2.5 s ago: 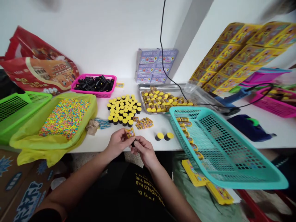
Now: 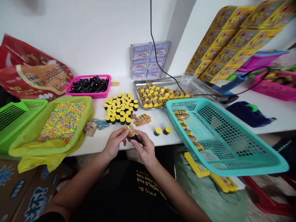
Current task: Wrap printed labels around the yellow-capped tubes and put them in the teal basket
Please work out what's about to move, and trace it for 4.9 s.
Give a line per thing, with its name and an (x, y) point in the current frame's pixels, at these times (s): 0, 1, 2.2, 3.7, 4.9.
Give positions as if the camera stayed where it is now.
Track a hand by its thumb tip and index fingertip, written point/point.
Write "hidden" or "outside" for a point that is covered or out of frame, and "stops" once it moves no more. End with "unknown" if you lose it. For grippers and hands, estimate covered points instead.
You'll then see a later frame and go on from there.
printed yellow-brown label: (131, 131) (130, 129) (130, 126) (127, 131) (124, 130)
left hand: (129, 131)/(132, 135) (132, 134)/(133, 132) (129, 128)/(130, 131) (133, 135)/(133, 130) (126, 130)/(129, 128)
right hand: (132, 141)/(134, 130) (132, 140)/(133, 129) (133, 136)/(134, 132) (131, 142)/(133, 139) (131, 140)/(135, 137)

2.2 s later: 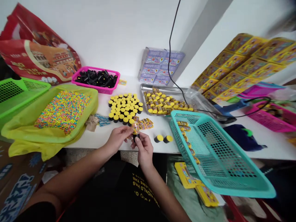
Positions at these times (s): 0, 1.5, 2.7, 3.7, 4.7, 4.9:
black tube with yellow cap: (136, 135) (138, 142) (135, 138) (134, 138) (136, 141) (134, 139)
printed yellow-brown label: (136, 128) (132, 132) (129, 131) stops
left hand: (134, 129)/(134, 132) (138, 138)/(137, 132) (132, 131)/(134, 129) (135, 131)/(134, 133) (139, 137)/(135, 133) (132, 130)/(133, 131)
right hand: (136, 138)/(137, 134) (134, 144)/(137, 141) stops

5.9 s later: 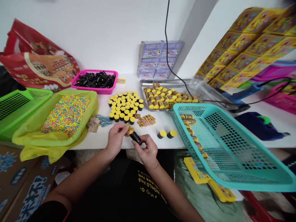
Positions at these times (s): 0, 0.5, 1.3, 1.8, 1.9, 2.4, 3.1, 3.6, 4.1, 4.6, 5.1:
black tube with yellow cap: (135, 136) (136, 138) (135, 140) (136, 135) (136, 135) (136, 141) (135, 145) (134, 144) (135, 143) (133, 142) (134, 140)
printed yellow-brown label: (129, 131) (131, 131) (130, 134) (129, 138) (129, 138) (128, 144) (128, 148) (127, 147) stops
left hand: (129, 125)/(127, 130) (134, 130)/(130, 132) (129, 126)/(126, 131) (130, 128)/(129, 130) (131, 129)/(132, 128) (134, 136)/(134, 135) (137, 141)/(135, 138) (136, 139)/(132, 138) (138, 139)/(134, 139) (136, 140)/(133, 139) (135, 137)/(134, 136)
right hand: (135, 142)/(138, 139) (133, 142)/(136, 135) (132, 143)/(131, 137) (135, 138)/(137, 130) (134, 139)/(137, 129) (132, 148)/(136, 133) (132, 148)/(136, 139) (128, 149)/(134, 137) (132, 146)/(135, 136) (127, 149)/(133, 137) (131, 146)/(137, 139)

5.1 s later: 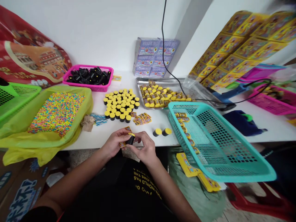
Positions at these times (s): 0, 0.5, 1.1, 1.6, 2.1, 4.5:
black tube with yellow cap: (130, 139) (136, 138) (139, 135) (136, 139) (133, 137) (144, 138)
printed yellow-brown label: (123, 144) (123, 137) (123, 134) (127, 145) (124, 145) (127, 140)
left hand: (131, 136)/(131, 135) (130, 135)/(127, 132) (130, 138)/(127, 131) (134, 140)/(134, 134) (134, 145)/(134, 133) (135, 137)/(133, 130)
right hand: (128, 145)/(133, 138) (135, 136)/(138, 131) (135, 135)/(138, 130) (136, 141)/(135, 134) (136, 144)/(135, 132) (136, 141)/(139, 136)

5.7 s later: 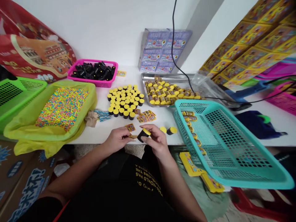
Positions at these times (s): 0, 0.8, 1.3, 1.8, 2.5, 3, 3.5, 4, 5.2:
black tube with yellow cap: (144, 134) (136, 134) (136, 134) (134, 135) (136, 134) (134, 135) (133, 137) (132, 132) (131, 133)
printed yellow-brown label: (131, 136) (129, 138) (132, 143) (131, 145) (131, 141) (130, 139) (130, 137) (132, 131) (131, 131)
left hand: (136, 139)/(131, 141) (135, 141)/(131, 141) (134, 137)/(134, 138) (133, 133)/(135, 135) (133, 132)/(134, 134) (132, 133)/(130, 134) (131, 128)/(132, 129) stops
right hand: (142, 137)/(142, 127) (133, 135)/(135, 130) (133, 133)/(135, 131) (133, 135)/(132, 132) (134, 136)/(138, 131) (134, 137)/(134, 132) (133, 142)/(135, 133) (133, 138)/(131, 132) (134, 138)/(132, 130)

